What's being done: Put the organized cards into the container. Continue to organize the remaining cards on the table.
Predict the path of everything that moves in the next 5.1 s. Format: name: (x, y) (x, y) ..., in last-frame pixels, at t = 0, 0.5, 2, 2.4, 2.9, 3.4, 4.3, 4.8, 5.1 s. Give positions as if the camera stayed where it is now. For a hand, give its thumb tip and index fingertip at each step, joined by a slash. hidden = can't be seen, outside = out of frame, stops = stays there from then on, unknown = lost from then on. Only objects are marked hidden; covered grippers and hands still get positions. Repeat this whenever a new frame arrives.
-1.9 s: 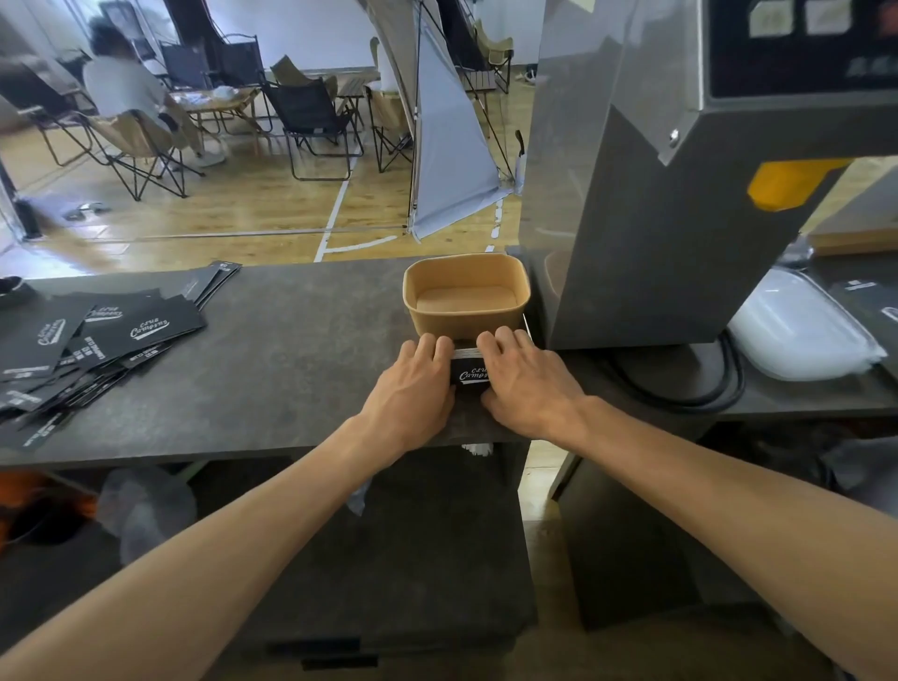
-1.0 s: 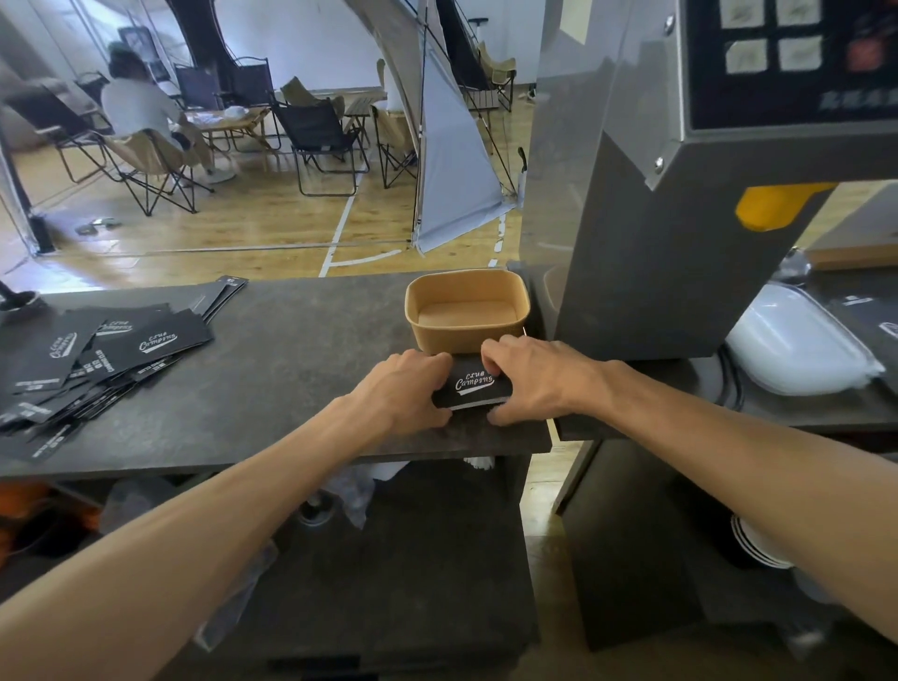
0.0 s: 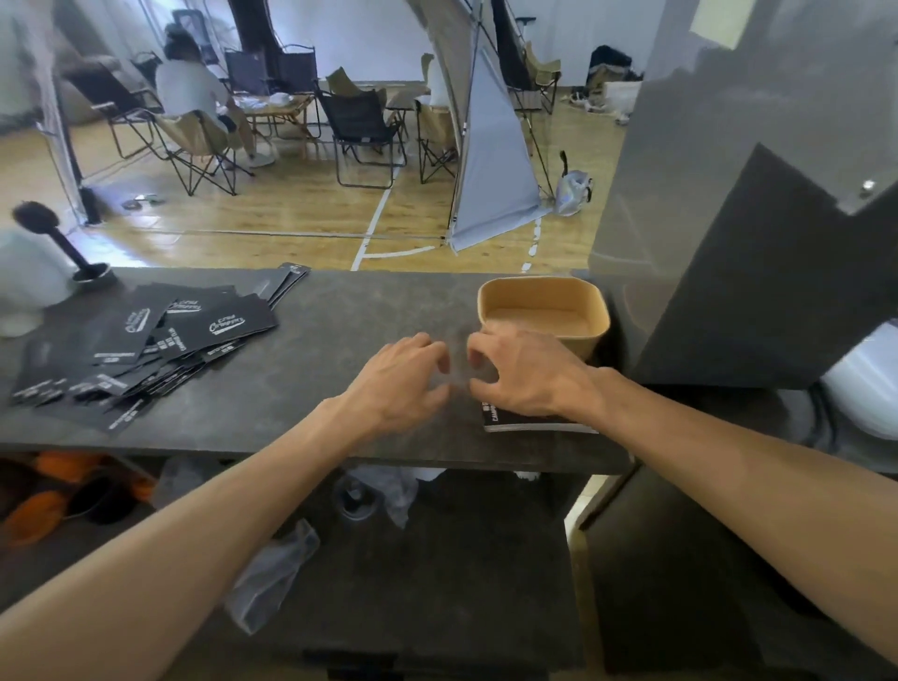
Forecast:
stack of black cards: hidden (208, 312) (263, 319) (319, 320) (317, 318) (313, 313) (302, 322) (316, 315) (318, 317)
left hand: (455, 381)/(449, 366) (198, 332)/(200, 320) (218, 296)/(223, 313) (218, 338)/(201, 308) (212, 330)/(227, 322) (298, 318)/(286, 292) (269, 323)/(273, 303) (240, 343)/(219, 319) (234, 318)/(209, 299)
right hand: (463, 382)/(475, 366) (265, 347)/(279, 332) (288, 316)/(280, 315) (332, 315)/(333, 314) (337, 318)/(332, 312) (316, 314)/(329, 310) (312, 317)/(336, 314) (322, 314)/(342, 314) (326, 316)/(343, 313)

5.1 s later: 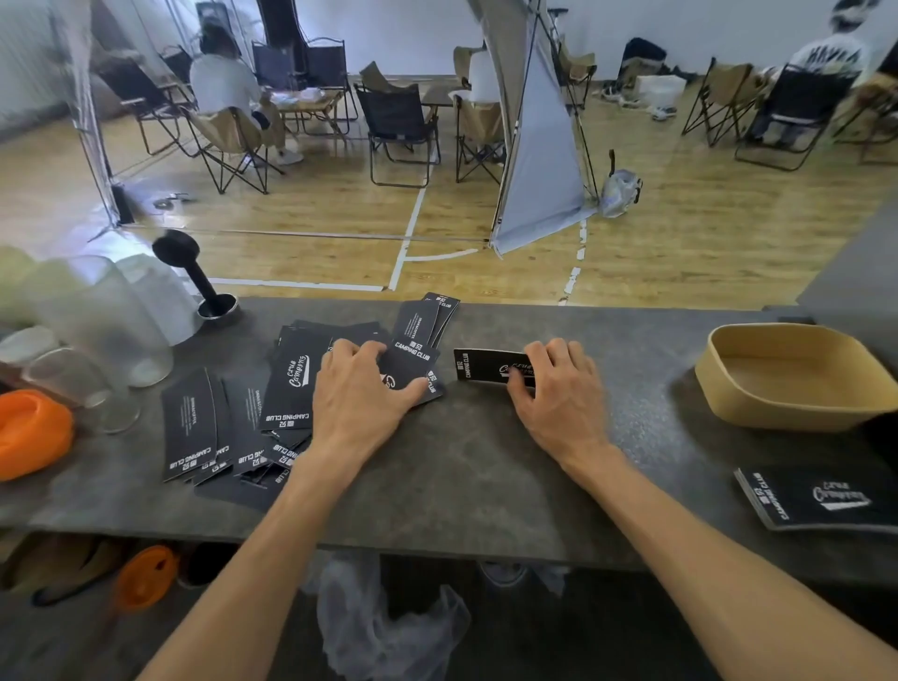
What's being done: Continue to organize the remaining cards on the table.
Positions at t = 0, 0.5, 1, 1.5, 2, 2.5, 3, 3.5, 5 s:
stack of black cards: (505, 368) (504, 368) (501, 394) (505, 391) (507, 392) (509, 390) (504, 392) (507, 393) (499, 387)
left hand: (425, 376)/(383, 349) (398, 334)/(377, 320) (470, 380)/(462, 366) (463, 382)/(470, 369) (420, 388)/(399, 345) (424, 356)/(398, 372) (475, 394)/(456, 368) (460, 399)/(444, 359) (464, 390)/(459, 403)
right hand: (517, 369)/(534, 364) (517, 368)/(533, 364) (534, 392)/(533, 385) (538, 391)/(540, 384) (539, 390)/(540, 384) (538, 391)/(541, 385) (531, 397)/(540, 384) (533, 393)/(540, 387) (533, 399)/(530, 380)

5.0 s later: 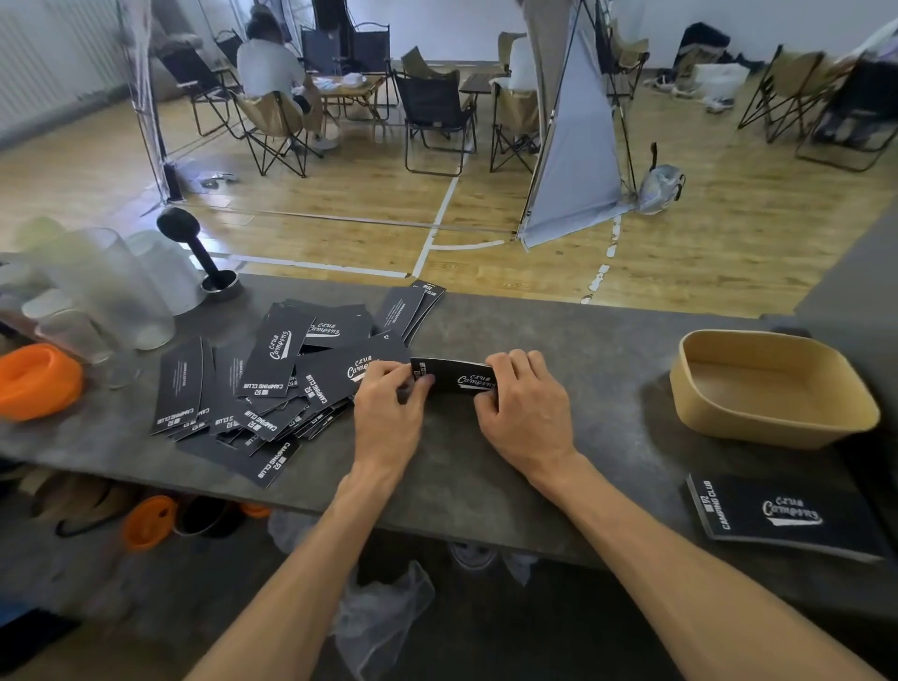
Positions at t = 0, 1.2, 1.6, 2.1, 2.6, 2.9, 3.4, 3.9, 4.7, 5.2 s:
stack of black cards: (462, 375) (466, 374) (467, 371) (462, 370) (470, 372) (470, 371) (473, 371) (466, 374) (467, 373) (485, 370)
left hand: (428, 375)/(422, 387) (368, 391)/(345, 342) (357, 367)/(367, 362) (450, 375)/(430, 345) (393, 357)/(388, 333) (380, 381)/(369, 331) (394, 313)/(370, 319) (433, 351)/(422, 379) (374, 383)/(366, 353) (380, 321)/(372, 334)
right hand: (492, 389)/(494, 371) (497, 385)/(500, 371) (491, 375)/(500, 370) (478, 385)/(489, 379) (482, 375)/(497, 369) stops

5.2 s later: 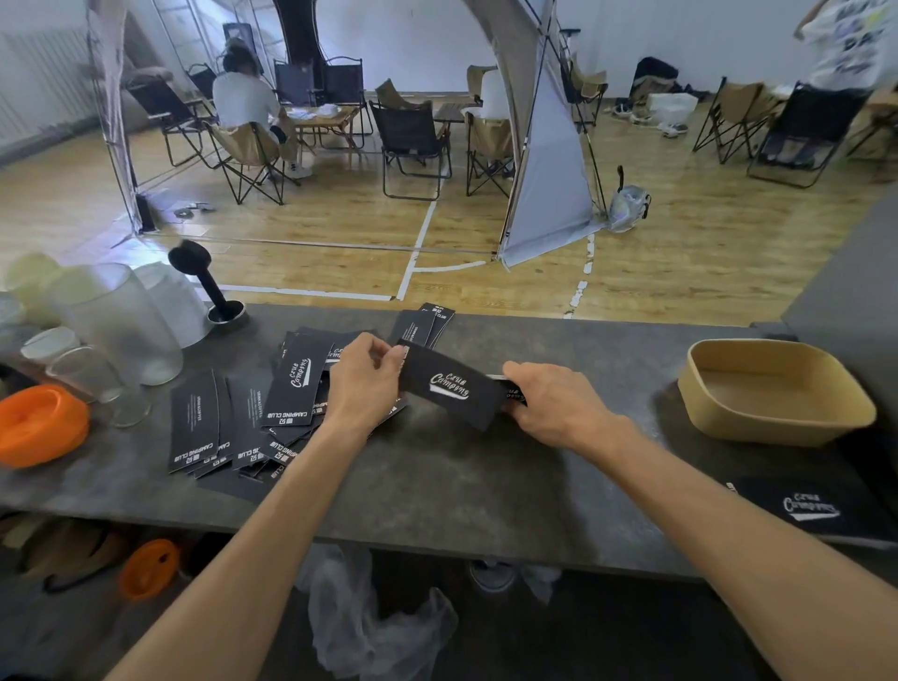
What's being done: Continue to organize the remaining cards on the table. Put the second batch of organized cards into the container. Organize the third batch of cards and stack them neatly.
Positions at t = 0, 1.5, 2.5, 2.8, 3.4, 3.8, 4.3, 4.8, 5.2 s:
stack of black cards: (508, 388) (491, 392) (847, 513) (826, 513) (828, 511) (781, 502) stops
stack of black cards: hidden hidden hidden hidden hidden hidden (295, 370) (353, 382) (444, 385)
left hand: (404, 345)/(397, 358) (463, 427)/(463, 366) (798, 532)/(779, 471) (779, 543)/(777, 474) (793, 546)/(777, 496) (559, 430)/(543, 413) (325, 399)/(274, 382) (307, 378)/(328, 361) (415, 378)/(422, 374)
right hand: (501, 395)/(516, 390) (502, 400)/(507, 379) (852, 538)/(858, 498) (840, 550)/(837, 502) (825, 540)/(822, 496) (623, 457)/(627, 443) (417, 413)/(429, 410) (417, 417)/(431, 398) (463, 378)/(464, 377)

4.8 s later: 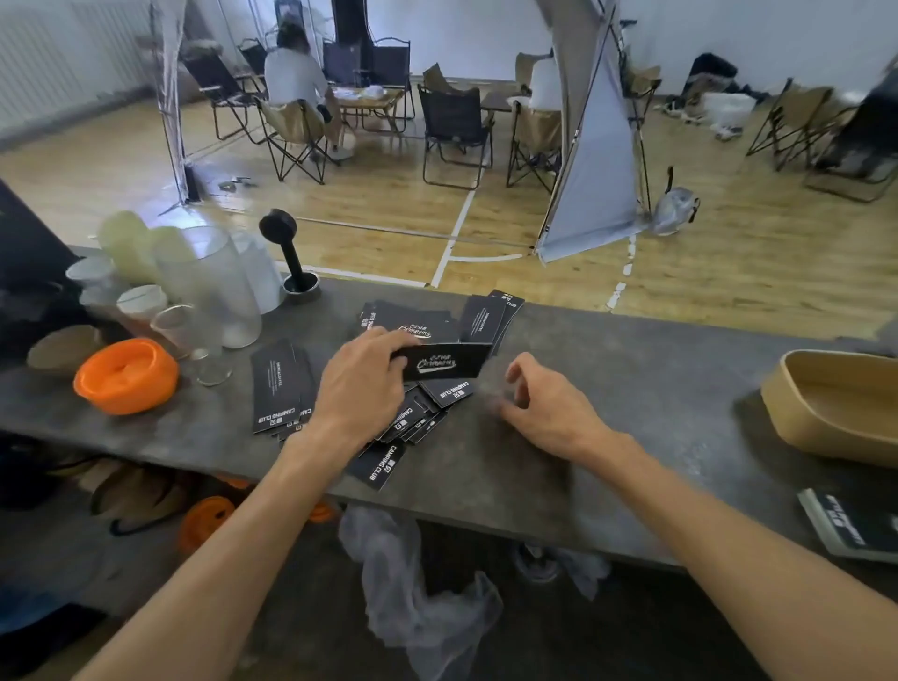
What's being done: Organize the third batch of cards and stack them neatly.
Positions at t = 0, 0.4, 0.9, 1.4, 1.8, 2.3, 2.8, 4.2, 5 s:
stack of black cards: (439, 361) (526, 373) (558, 369) (557, 368) (555, 371) (560, 372) (551, 373) (552, 366) (546, 370)
left hand: (396, 354)/(416, 339) (500, 363)/(505, 360) (403, 354)/(421, 327) (409, 363)/(402, 324) (433, 334)/(447, 324) (534, 373)/(550, 358) (417, 332)/(412, 316) (523, 365)/(538, 345) (443, 355)/(429, 328)
right hand: (494, 402)/(508, 384) (545, 367)/(545, 367) (571, 369)/(577, 368) (570, 370)/(576, 368) (579, 375)/(572, 365) (569, 369)/(572, 367) (565, 371)/(578, 370) (565, 368)/(570, 364) (561, 371)/(570, 366)

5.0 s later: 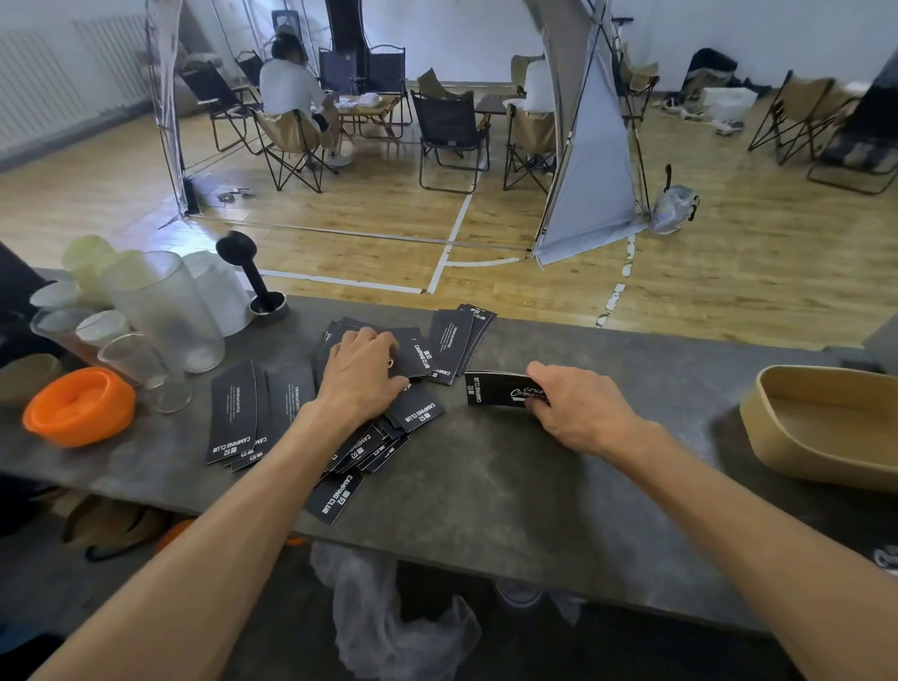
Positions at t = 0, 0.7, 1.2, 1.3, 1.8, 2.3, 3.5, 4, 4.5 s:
left hand: (407, 376)/(394, 348) (407, 346)/(422, 293) (426, 375)/(406, 383) (439, 384)/(420, 392) (411, 371)/(432, 350) (393, 335)/(399, 343) (454, 403)/(447, 389) (414, 429)/(409, 417) (413, 428)/(406, 447)
right hand: (526, 391)/(536, 386) (525, 392)/(537, 387) (513, 409)/(534, 395) (512, 405)/(534, 393) (518, 392)/(533, 389) (518, 390)/(534, 385) (513, 393)/(529, 390) stops

